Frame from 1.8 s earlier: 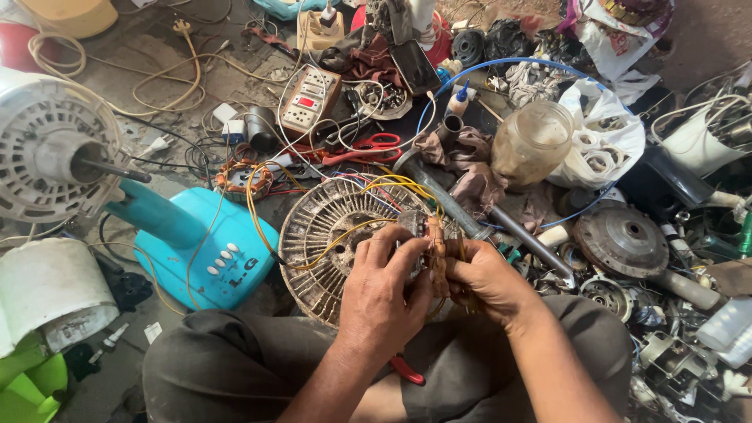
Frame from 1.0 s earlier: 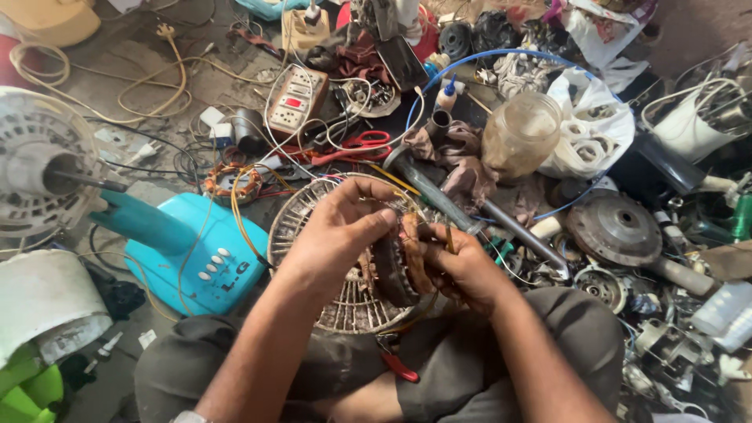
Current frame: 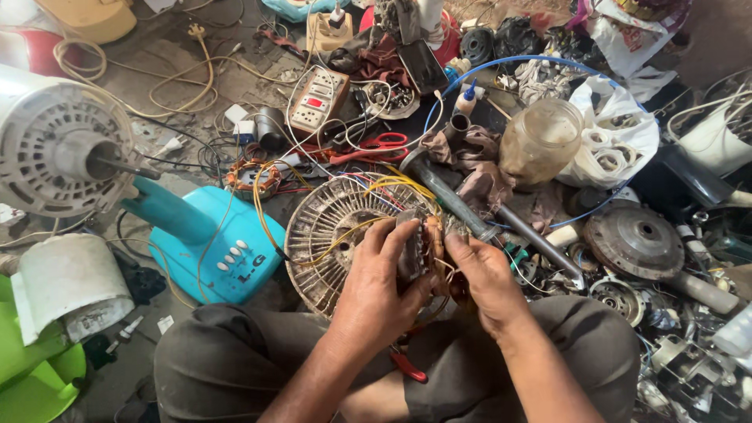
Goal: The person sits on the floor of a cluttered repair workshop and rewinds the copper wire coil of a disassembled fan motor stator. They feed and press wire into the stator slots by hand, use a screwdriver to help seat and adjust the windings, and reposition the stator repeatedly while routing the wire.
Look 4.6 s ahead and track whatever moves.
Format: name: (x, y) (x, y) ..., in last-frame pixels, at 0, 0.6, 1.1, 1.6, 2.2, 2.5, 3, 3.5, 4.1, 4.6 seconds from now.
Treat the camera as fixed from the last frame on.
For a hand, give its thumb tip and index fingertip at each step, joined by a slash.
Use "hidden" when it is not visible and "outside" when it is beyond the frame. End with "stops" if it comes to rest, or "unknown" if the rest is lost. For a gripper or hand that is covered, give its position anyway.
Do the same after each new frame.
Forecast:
fan motor stator with copper windings and lead wires: (421, 251) (421, 256) (412, 257) (405, 258) (406, 256) (416, 259) (426, 261) (429, 259) (403, 264) (405, 263)
yellow-handled screwdriver: hidden (470, 291) (448, 270) hidden hidden hidden hidden hidden (469, 270) (446, 265)
left hand: (432, 279)/(412, 220) (409, 226)/(406, 227) (392, 229)/(394, 233) (386, 233)/(386, 232) (387, 234)/(377, 217) (398, 240)/(381, 219) (397, 237)/(386, 216) (388, 251)/(381, 228) (370, 238)/(377, 231) (365, 242)/(373, 232)
right hand: (449, 241)/(432, 241) (453, 264)/(439, 245) (449, 283)/(448, 250) (440, 284)/(437, 256) (438, 273)/(430, 247) (454, 273)/(453, 258) (466, 271)/(461, 257) (481, 251)/(481, 242) (426, 265)/(446, 220) (502, 237)/(504, 242)

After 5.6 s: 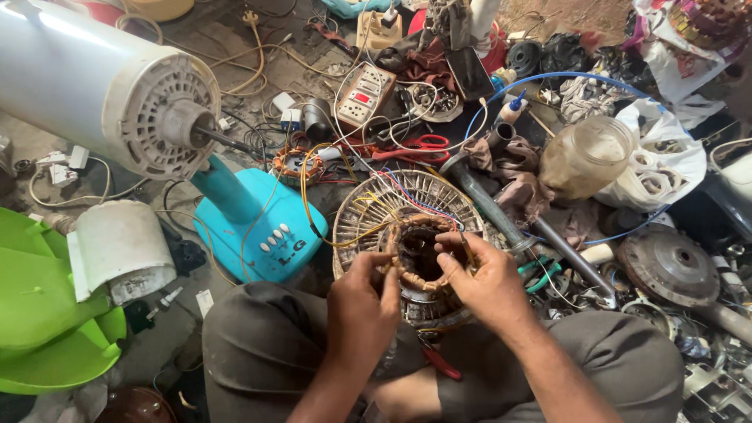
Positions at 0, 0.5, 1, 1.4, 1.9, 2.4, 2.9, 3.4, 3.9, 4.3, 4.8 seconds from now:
fan motor stator with copper windings and lead wires: (423, 253) (413, 254) (416, 251) (412, 257) (407, 255) (410, 256) (420, 259) (419, 252) (428, 254) (429, 246) (432, 247)
yellow-handled screwdriver: (470, 255) (428, 241) (413, 239) (413, 234) (412, 235) (417, 228) (447, 224) (480, 218) (459, 197) (533, 222) hidden
left hand: (393, 269)/(388, 261) (457, 328)/(457, 308) (403, 264)/(403, 253) (384, 239)/(385, 236) (371, 222)/(368, 213) (350, 200)/(351, 182) (406, 205)/(426, 184) (386, 229)/(387, 222) (400, 309)/(417, 267) (412, 283)/(417, 270) (431, 267)/(436, 250)
right hand: (441, 257)/(441, 240) (414, 257)/(417, 253) (408, 249)/(409, 243) (401, 247)/(402, 239) (406, 261)/(404, 245) (409, 245)/(410, 240) (414, 202)/(411, 196) (464, 191)/(460, 202) (435, 201)/(437, 203) (502, 229)/(498, 206) (448, 290)/(451, 275)

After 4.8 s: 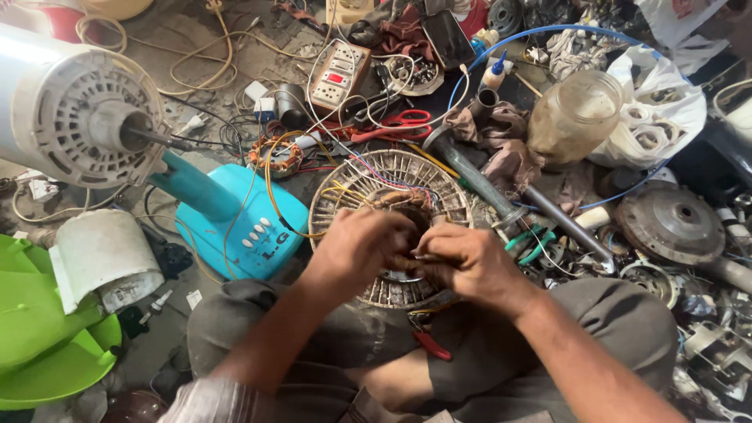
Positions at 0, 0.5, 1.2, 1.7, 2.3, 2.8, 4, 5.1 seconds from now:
fan motor stator with copper windings and lead wires: (402, 228) (401, 225) (399, 230) (399, 224) (404, 224) (404, 226) (397, 220) (388, 238)
yellow-handled screwdriver: hidden hidden (457, 230) (471, 227) (471, 227) (471, 226) (478, 246) (447, 245)
left hand: (400, 250)/(405, 231) (394, 282)/(406, 261) (402, 291)/(412, 270) (436, 259)/(432, 236) (435, 258)/(433, 234) (441, 258)/(435, 235) (404, 231)/(406, 217) (375, 198)/(373, 217)
right hand: (423, 271)/(424, 255) (432, 287)/(421, 265) (439, 221)/(448, 228) (433, 225)/(441, 225) (471, 232)/(464, 221) (452, 232)/(452, 236) (468, 256)/(466, 226) (415, 275)/(425, 217)

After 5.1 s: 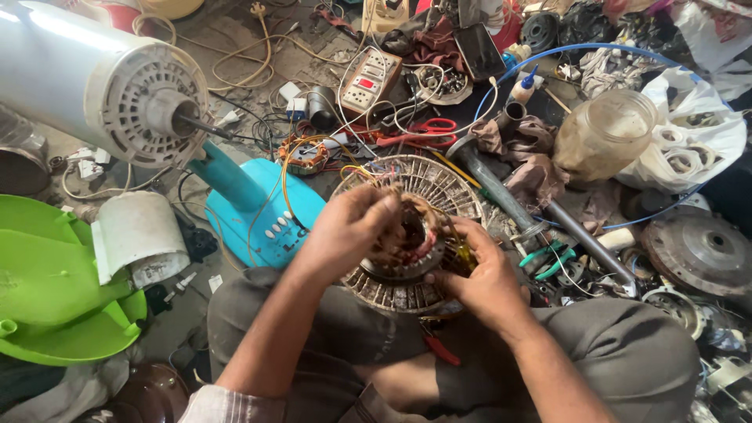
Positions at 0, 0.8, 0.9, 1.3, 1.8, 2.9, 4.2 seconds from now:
fan motor stator with copper windings and lead wires: (404, 240) (409, 255) (408, 249) (407, 248) (409, 249) (408, 253) (405, 248)
yellow-handled screwdriver: (462, 251) (450, 287) (440, 282) (463, 248) (447, 213) (464, 249) (461, 225)
left hand: (395, 199)/(391, 218) (392, 260)/(396, 251) (409, 273)/(401, 251) (396, 259)/(402, 235) (388, 241)/(405, 235) (374, 244)/(381, 237) (388, 262)/(389, 245)
right hand: (428, 279)/(442, 222) (424, 285)/(422, 257) (416, 282)/(417, 263) (431, 243)/(428, 229) (425, 218)/(420, 212) (438, 260)/(432, 240) (422, 225)/(422, 223)

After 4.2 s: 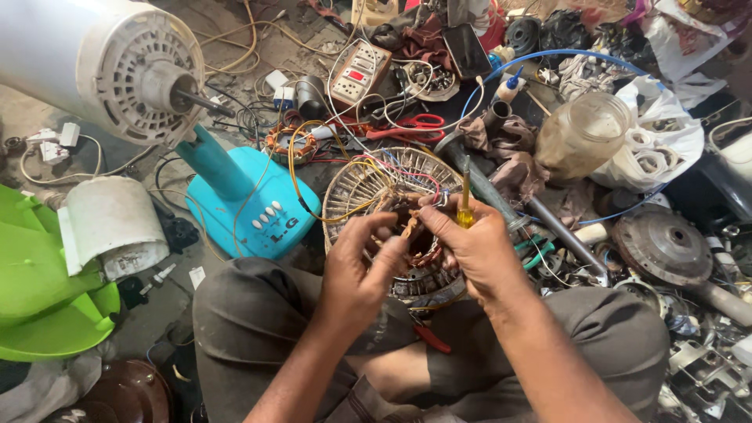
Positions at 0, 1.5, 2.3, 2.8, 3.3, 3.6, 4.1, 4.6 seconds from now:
fan motor stator with copper windings and lead wires: (411, 233) (418, 230) (422, 221) (429, 227) (429, 227) (431, 229) (417, 233) (411, 234)
yellow-handled screwdriver: (465, 211) (464, 199) (459, 220) (481, 203) (475, 186) (468, 194) (478, 205) (463, 206)
left hand: (398, 245)/(397, 229) (407, 202)/(418, 206) (429, 210)/(428, 209) (437, 213)/(433, 210) (434, 210)/(435, 209) (432, 207)/(433, 208) (420, 184)/(427, 199) (426, 180)/(437, 193)
right hand: (427, 210)/(426, 209) (435, 199)/(441, 198) (440, 211)/(444, 201) (448, 205)/(458, 180) (449, 195)/(450, 189) (447, 196)/(442, 201) (445, 200)/(449, 193) (437, 207)/(437, 200)

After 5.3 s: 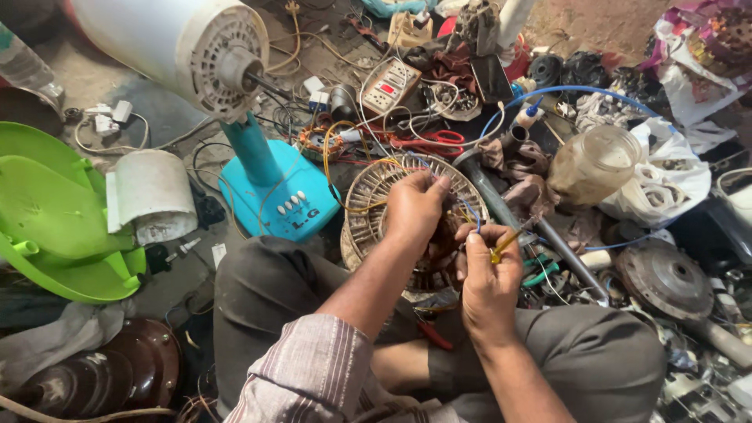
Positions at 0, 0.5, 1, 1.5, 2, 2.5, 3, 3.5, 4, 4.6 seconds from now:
yellow-handled screwdriver: (499, 250) (543, 265) (558, 253) (568, 240) (532, 239) (502, 245) (557, 252) (546, 245) (504, 233) (466, 221)
left hand: (447, 179)/(445, 189) (433, 168)/(439, 177) (431, 168)/(441, 175) (426, 171)/(437, 174) (432, 199)/(429, 177) (412, 190)/(415, 172) (415, 188)/(415, 173) (412, 189)/(414, 175) (446, 214)/(429, 177) (407, 211)/(414, 193)
right hand: (474, 237)/(476, 235) (540, 239)/(537, 236) (560, 226)/(556, 225) (574, 212)/(566, 210) (502, 225)/(512, 205) (473, 229)/(476, 230) (530, 237)/(541, 225) (521, 234)/(533, 223) (473, 223)/(481, 206) (442, 220)/(442, 219)

